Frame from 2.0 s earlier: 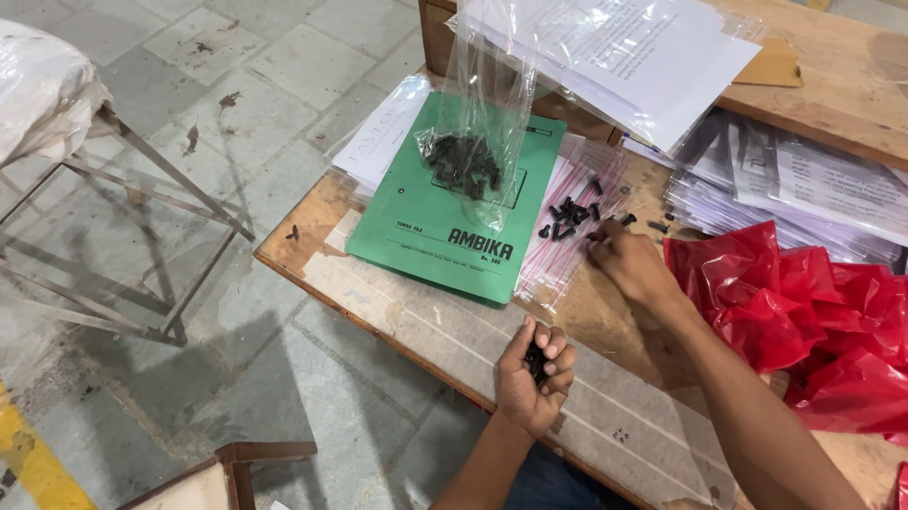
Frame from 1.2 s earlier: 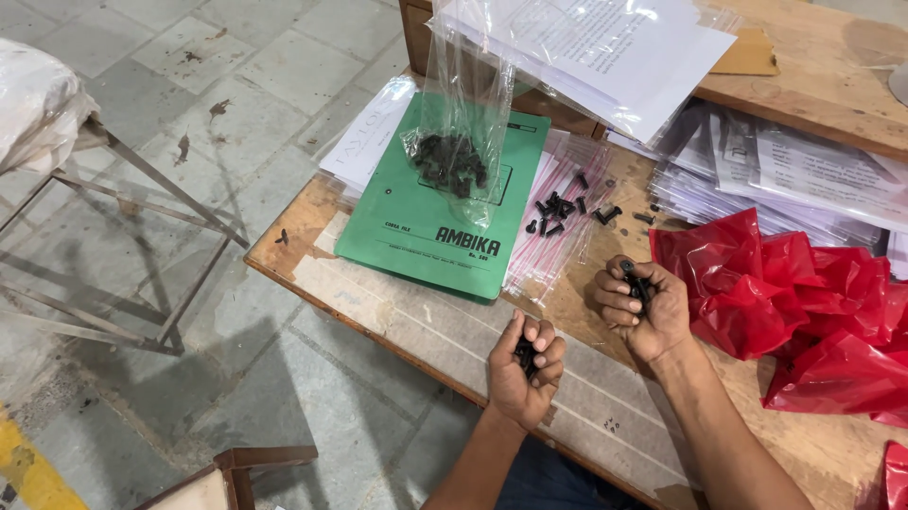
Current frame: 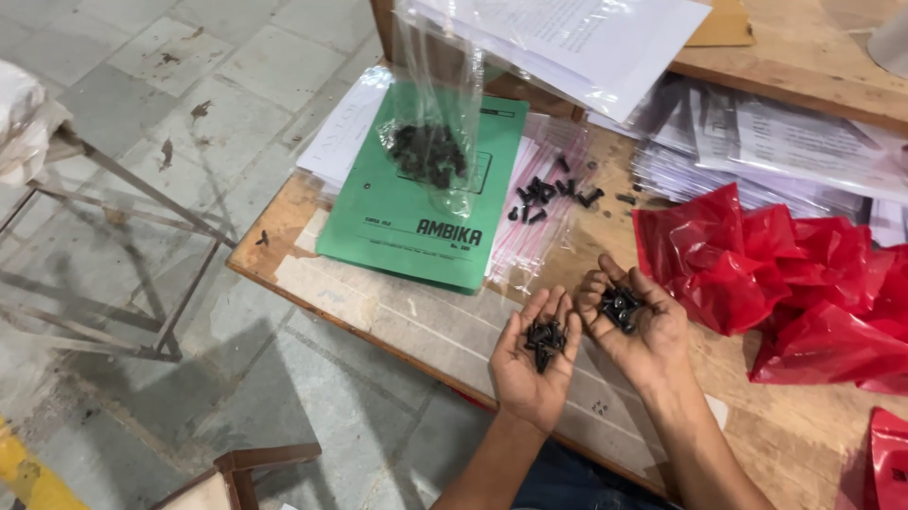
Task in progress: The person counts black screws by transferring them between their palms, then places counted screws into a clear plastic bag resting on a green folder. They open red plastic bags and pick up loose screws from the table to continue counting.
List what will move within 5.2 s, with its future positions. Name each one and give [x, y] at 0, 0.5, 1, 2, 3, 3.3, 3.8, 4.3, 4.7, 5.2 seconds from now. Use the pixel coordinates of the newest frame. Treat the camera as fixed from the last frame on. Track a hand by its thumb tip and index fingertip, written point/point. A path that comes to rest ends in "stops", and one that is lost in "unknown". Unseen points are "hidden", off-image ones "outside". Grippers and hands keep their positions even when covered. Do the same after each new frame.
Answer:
handful of short black screws: [543, 341] [557, 359] [550, 365] hidden hidden hidden [552, 344] [563, 343] stops
handful of long black screws: [619, 306] [662, 336] [642, 332] [649, 331] [646, 332] [646, 333] [647, 330] [647, 331] [641, 333] [639, 332]
left hand: [514, 312]/[544, 296] [539, 317]/[563, 321] [532, 323]/[552, 339] [615, 379]/[650, 354] [611, 354]/[625, 325] [596, 353]/[607, 328] [520, 315]/[555, 287] [539, 331]/[566, 287] [538, 344]/[566, 287] [559, 348]/[568, 287]
right hand: [637, 269]/[604, 260] [695, 299]/[648, 285] [684, 300]/[625, 285] [727, 303]/[627, 277] [725, 305]/[629, 280] [725, 305]/[629, 280] [729, 304]/[631, 281] [727, 305]/[630, 283] [719, 308]/[627, 282] [718, 304]/[622, 285]

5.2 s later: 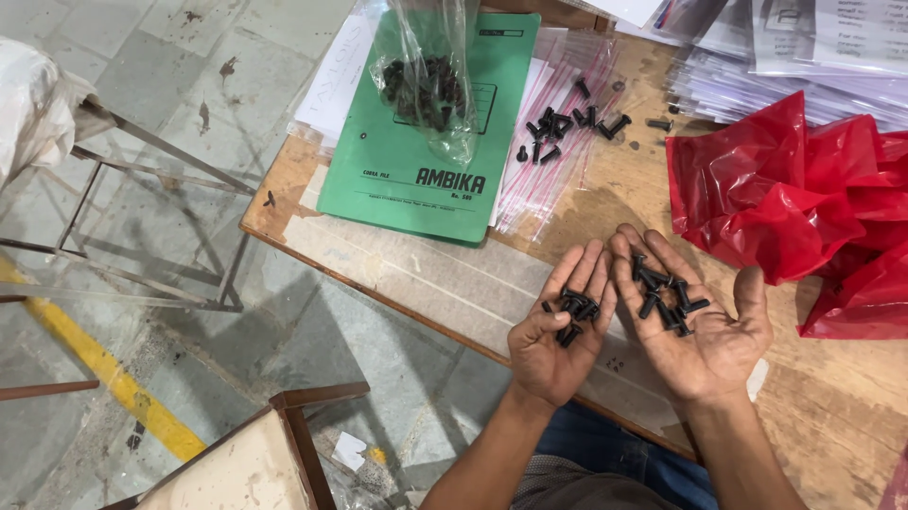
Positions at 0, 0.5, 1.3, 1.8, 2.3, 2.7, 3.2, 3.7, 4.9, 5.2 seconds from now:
handful of short black screws: [573, 313] [574, 315] [575, 318] [648, 324] hidden hidden hidden hidden hidden hidden
handful of long black screws: [664, 295] [665, 296] [655, 304] [671, 328] [875, 434] outside outside outside outside outside
left hand: [564, 318]/[579, 244] [562, 326]/[578, 244] [542, 289]/[579, 250] [615, 280]/[658, 257] outside outside outside outside outside outside
right hand: [765, 260]/[647, 237] [765, 260]/[647, 237] [709, 266]/[646, 251] [788, 322]/[738, 263] [886, 376]/[822, 328] outside outside outside outside outside

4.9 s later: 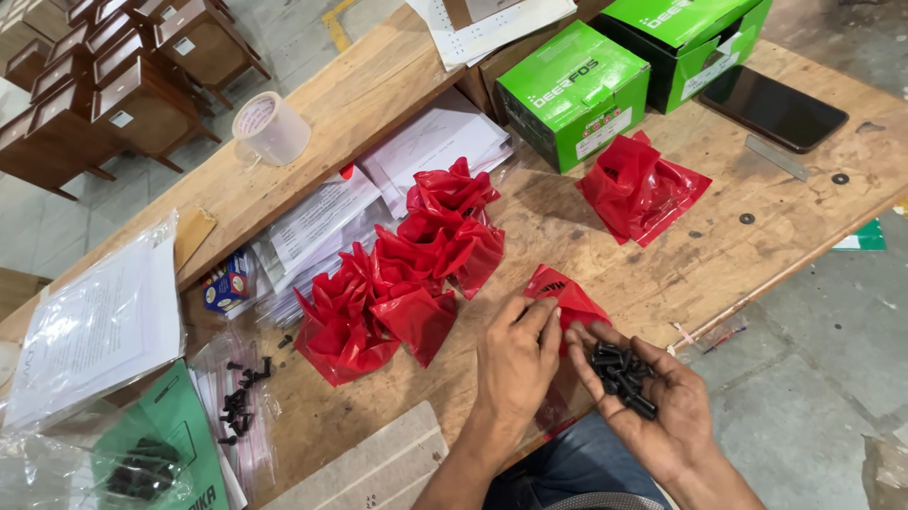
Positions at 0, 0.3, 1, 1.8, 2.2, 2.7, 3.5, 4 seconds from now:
handful of long black screws: [623, 375] [604, 358] hidden hidden hidden hidden hidden hidden
red HARDWARE plastic bag: [565, 305] [550, 305] [537, 304] [546, 310] [539, 303] [548, 313] [533, 322] [538, 320]
left hand: [556, 313]/[555, 300] [577, 331]/[576, 317] [568, 318]/[567, 306] [512, 289]/[514, 276] [506, 309]/[477, 276] [547, 339]/[512, 290] [536, 347]/[517, 300] [544, 344]/[520, 303]
right hand: [638, 345]/[595, 331] [614, 329]/[594, 325] [597, 310]/[575, 309] [549, 312]/[529, 289] [568, 312]/[560, 297] [564, 345]/[542, 308] [521, 346]/[519, 329] [570, 333]/[564, 315]

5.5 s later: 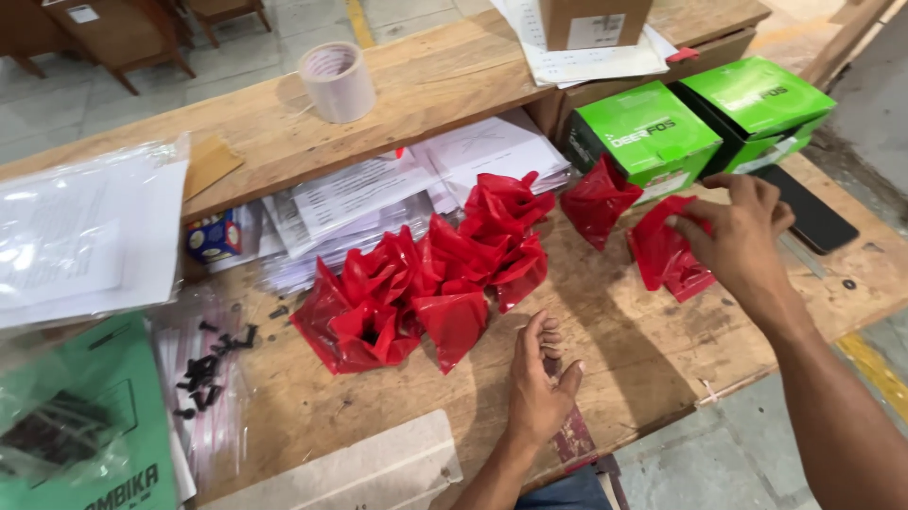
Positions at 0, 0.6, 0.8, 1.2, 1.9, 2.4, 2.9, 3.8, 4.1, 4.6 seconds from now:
red plastic bag: [663, 242] [653, 273] [619, 320] [569, 341] [550, 356] stops
bunch of black screws: [203, 374] [203, 374] [203, 374] [203, 374] [203, 374] [203, 374] [203, 374] [327, 477] [328, 484] [320, 493]
left hand: [581, 366]/[546, 311] [580, 392]/[552, 334] [563, 429]/[538, 369] [523, 461]/[492, 403] [324, 504]/[302, 484] [316, 509]/[300, 490] [316, 507]/[304, 488] outside/[253, 472] outside/[248, 475] outside/[252, 487]
right hand: [671, 234]/[681, 220] [673, 262]/[682, 254] [656, 313]/[651, 311] [600, 342]/[588, 334] [328, 432]/[313, 403] [247, 369]/[238, 356] [233, 358]/[245, 345] [260, 506]/[240, 477] [272, 431]/[265, 420] [238, 371]/[225, 353]

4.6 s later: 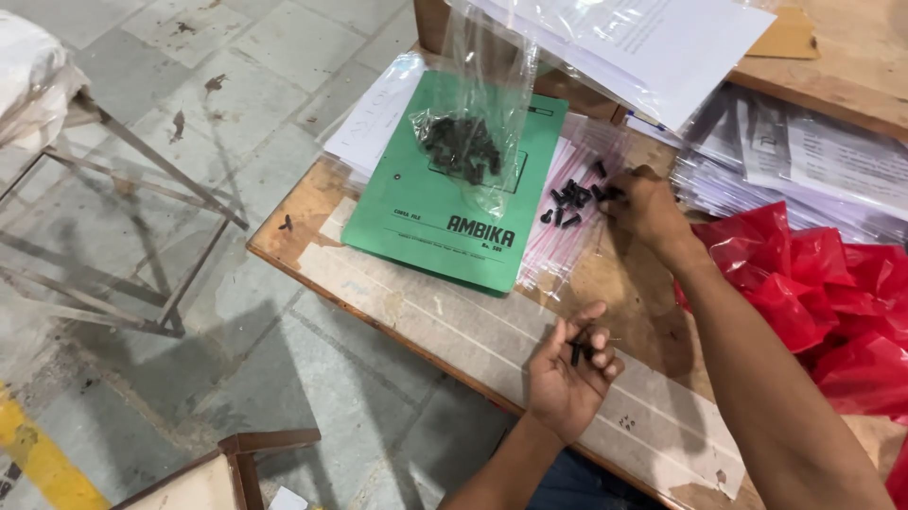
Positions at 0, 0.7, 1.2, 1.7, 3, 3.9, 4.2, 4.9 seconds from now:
right hand: [601, 208]/[604, 185] [633, 299]/[615, 266] [603, 200]/[602, 182] [624, 318]/[608, 281] [616, 265]/[608, 238] [611, 256]/[606, 241] [570, 227]/[562, 209] [621, 295]/[606, 265]

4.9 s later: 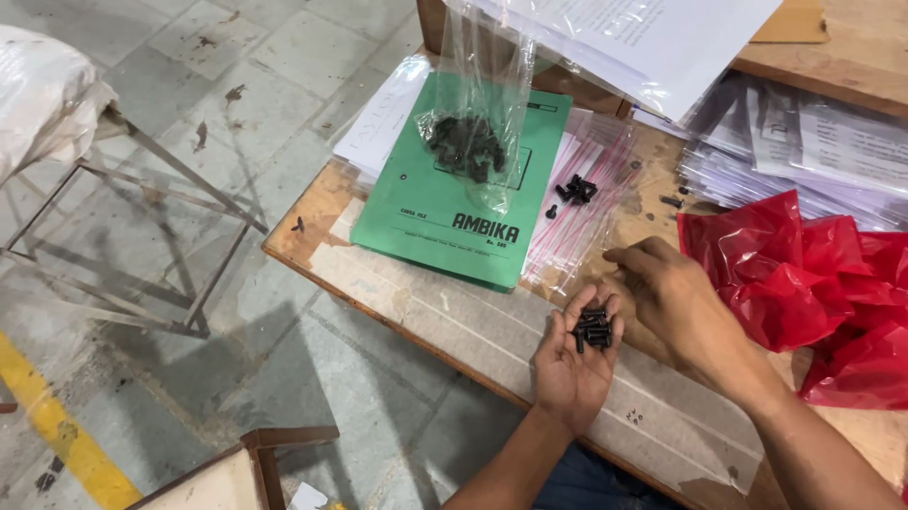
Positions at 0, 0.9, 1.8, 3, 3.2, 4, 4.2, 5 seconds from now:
bunch of black screws: [592, 329] [586, 325] [605, 315] [594, 330] [592, 327] [590, 330] [590, 328] [580, 328]
left hand: [551, 308]/[590, 289] [553, 305]/[591, 284] [570, 302]/[603, 289] [555, 311]/[591, 295] [553, 309]/[590, 292] [555, 308]/[588, 292] [551, 306]/[586, 288] [547, 307]/[576, 291]
right hand: [621, 288]/[606, 258] [605, 329]/[596, 303] [566, 194]/[575, 188] [582, 198]/[586, 188] [610, 228]/[606, 211] [569, 195]/[569, 178] [576, 205]/[574, 192] [592, 190]/[572, 166]

